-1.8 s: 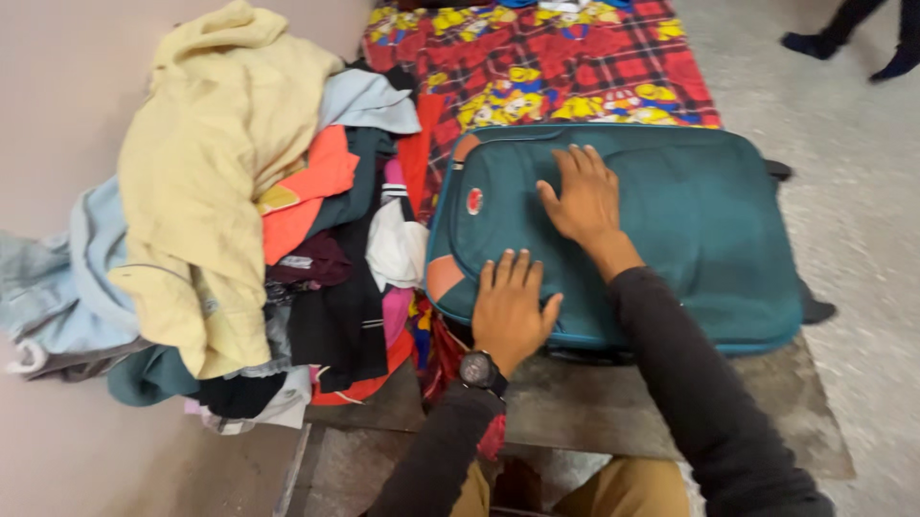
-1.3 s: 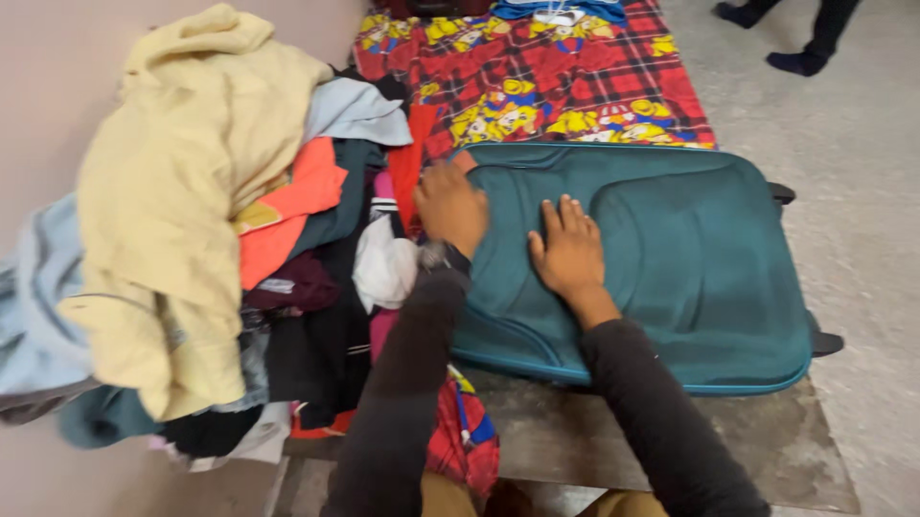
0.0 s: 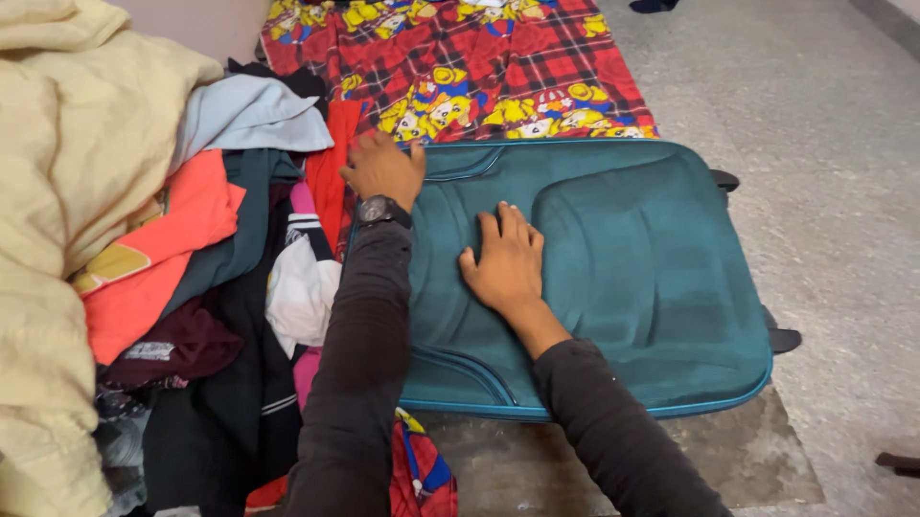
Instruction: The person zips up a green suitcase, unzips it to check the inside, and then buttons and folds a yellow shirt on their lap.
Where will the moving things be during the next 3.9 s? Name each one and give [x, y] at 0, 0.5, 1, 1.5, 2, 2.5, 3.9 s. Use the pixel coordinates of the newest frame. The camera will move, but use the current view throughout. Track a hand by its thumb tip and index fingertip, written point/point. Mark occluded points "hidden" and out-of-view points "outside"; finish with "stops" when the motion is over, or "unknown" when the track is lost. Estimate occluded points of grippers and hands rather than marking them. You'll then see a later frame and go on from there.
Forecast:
green suitcase: [561, 276] [559, 279] [560, 282] [564, 281] [561, 288] [558, 299] [549, 301]
left hand: [417, 142]/[379, 141] [411, 160]/[367, 166] [411, 171]/[367, 171] [399, 186]/[346, 195] [405, 241]/[347, 247] [361, 327]/[330, 311] [348, 401]/[353, 404]
right hand: [468, 251]/[485, 212] [465, 256]/[484, 220] [464, 256]/[483, 221] [465, 254]/[484, 218] [460, 258]/[480, 224] [459, 256]/[478, 222] [450, 278]/[467, 229]

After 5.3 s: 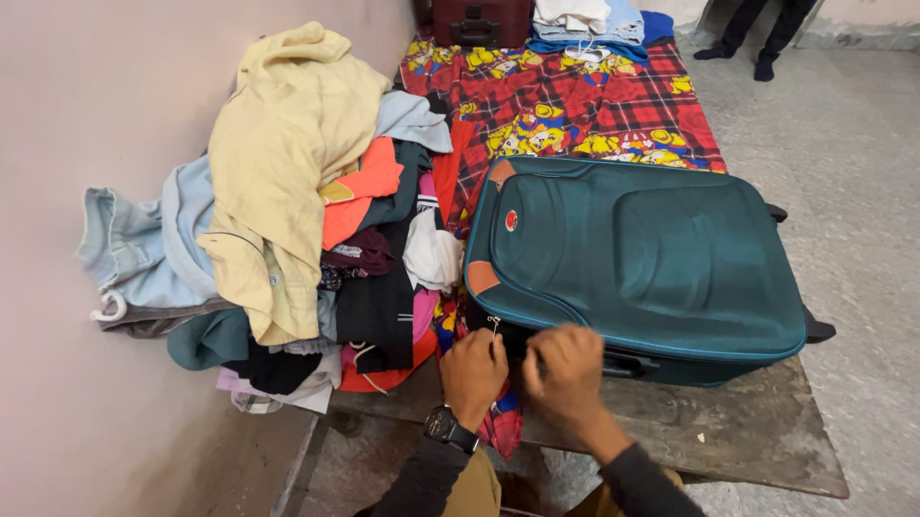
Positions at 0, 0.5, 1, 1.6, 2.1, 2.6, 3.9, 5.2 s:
left hand: [501, 334]/[491, 347] [489, 334]/[482, 310] [493, 345]/[490, 303] [505, 320]/[498, 309] [506, 322]/[509, 319] [503, 321]/[506, 316] [521, 329]/[510, 314] [519, 330]/[509, 315]
right hand: [526, 351]/[531, 337] [499, 330]/[492, 340] [504, 331]/[499, 339] [505, 335]/[505, 342] [508, 336]/[508, 347] [515, 339]/[518, 361] [533, 348]/[539, 371] [553, 356]/[563, 383]

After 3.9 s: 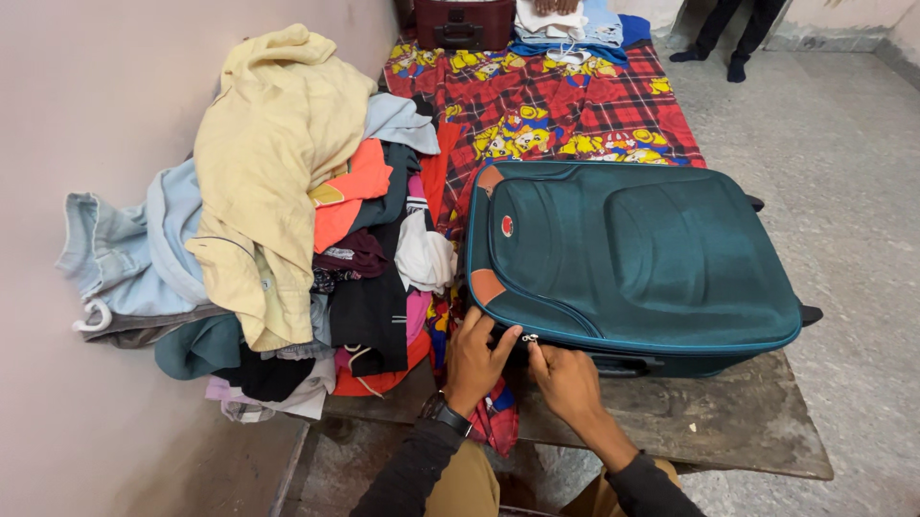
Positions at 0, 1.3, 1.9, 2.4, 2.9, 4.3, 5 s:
right hand: [531, 346]/[538, 369] [551, 353]/[562, 379] unknown

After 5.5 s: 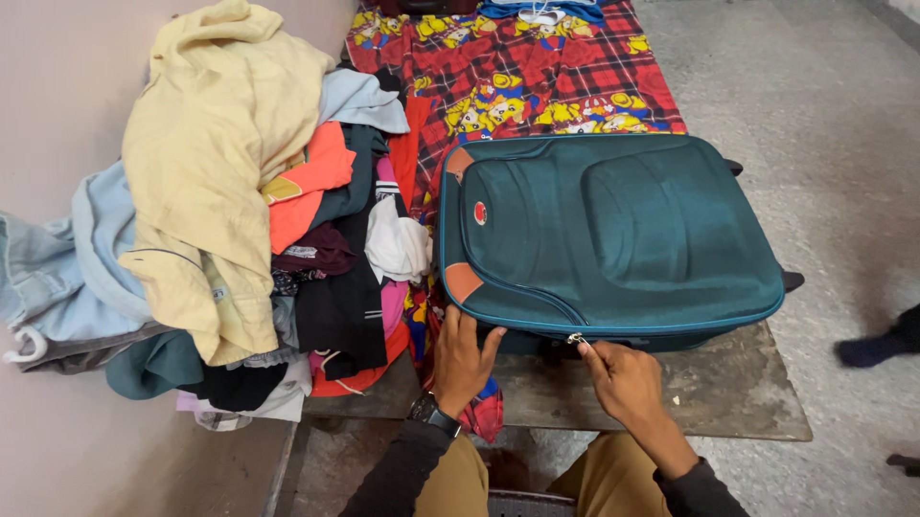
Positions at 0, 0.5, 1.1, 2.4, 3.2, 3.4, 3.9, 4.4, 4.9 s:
right hand: [583, 345]/[595, 362] [608, 343]/[620, 364] [624, 345]/[621, 346] [721, 332]/[725, 363] [747, 327]/[743, 357] [764, 326]/[752, 350] [781, 326]/[776, 323] [776, 321]/[770, 318] [781, 317]/[781, 312]

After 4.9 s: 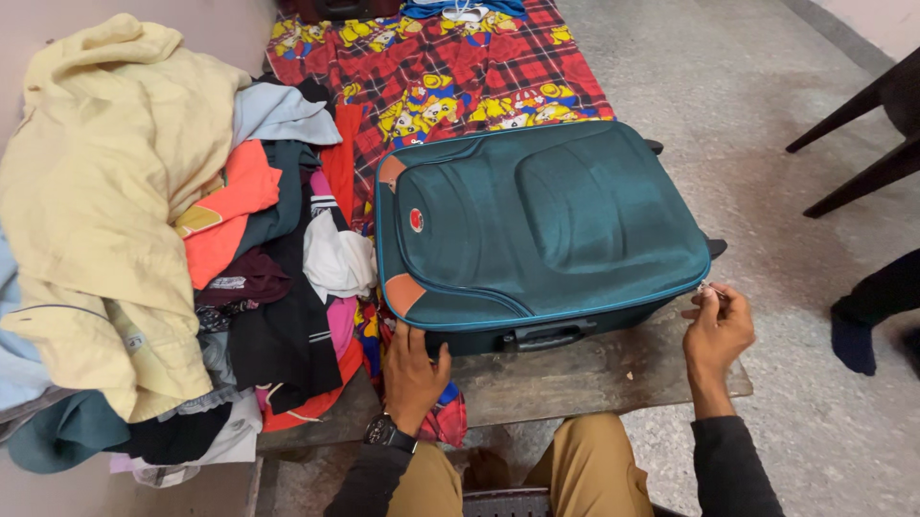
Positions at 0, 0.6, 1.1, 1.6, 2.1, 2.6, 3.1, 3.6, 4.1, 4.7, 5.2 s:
green suitcase: [539, 233] [545, 232] [549, 229] [553, 230] [548, 233] [547, 235] [521, 235] [536, 243] [527, 235] [532, 215] [538, 240]
left hand: [444, 344]/[421, 312] [445, 345]/[423, 313] [444, 344]/[424, 315] [447, 347]/[427, 321] [448, 350]/[426, 321] [452, 351]/[432, 321] [414, 341]/[394, 313] [564, 318]/[561, 290] [555, 311]/[554, 295] [525, 323]/[521, 306] [507, 324]/[495, 314]
right hand: [713, 288]/[713, 283] [722, 241]/[725, 239] [701, 193]/[709, 191] [680, 146]/[683, 146] [664, 134]/[667, 135] [660, 121]/[651, 112] [639, 127]/[633, 119] [655, 136]/[653, 127] [576, 99]/[573, 97] [554, 324]/[557, 275] [632, 207]/[662, 209]

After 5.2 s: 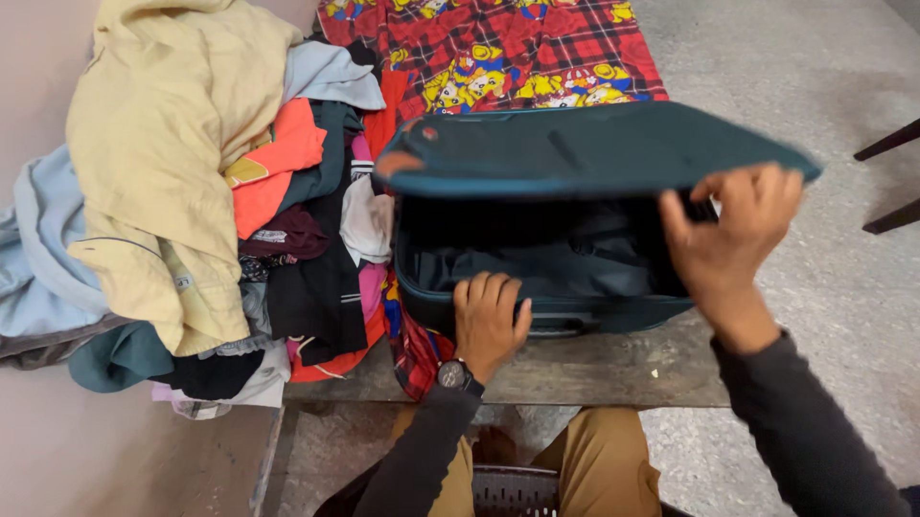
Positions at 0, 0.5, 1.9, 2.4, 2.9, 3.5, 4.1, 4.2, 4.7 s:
green suitcase: [568, 223] [539, 209] [560, 215] stops
left hand: [527, 303]/[516, 292] [524, 308]/[506, 308] [526, 286]/[515, 286] [483, 247]/[486, 248] [476, 218]/[474, 202] [495, 235]/[493, 240] [516, 234]/[514, 237] [522, 231]/[520, 233] [533, 225]/[538, 231]
right hand: [670, 197]/[700, 201] [585, 54]/outside [602, 246]/[593, 232] [584, 253]/[592, 246] [602, 225]/[582, 202] [587, 253]/[586, 241] [571, 227]/[570, 240] [566, 227]/[564, 241] [557, 229]/[555, 244]

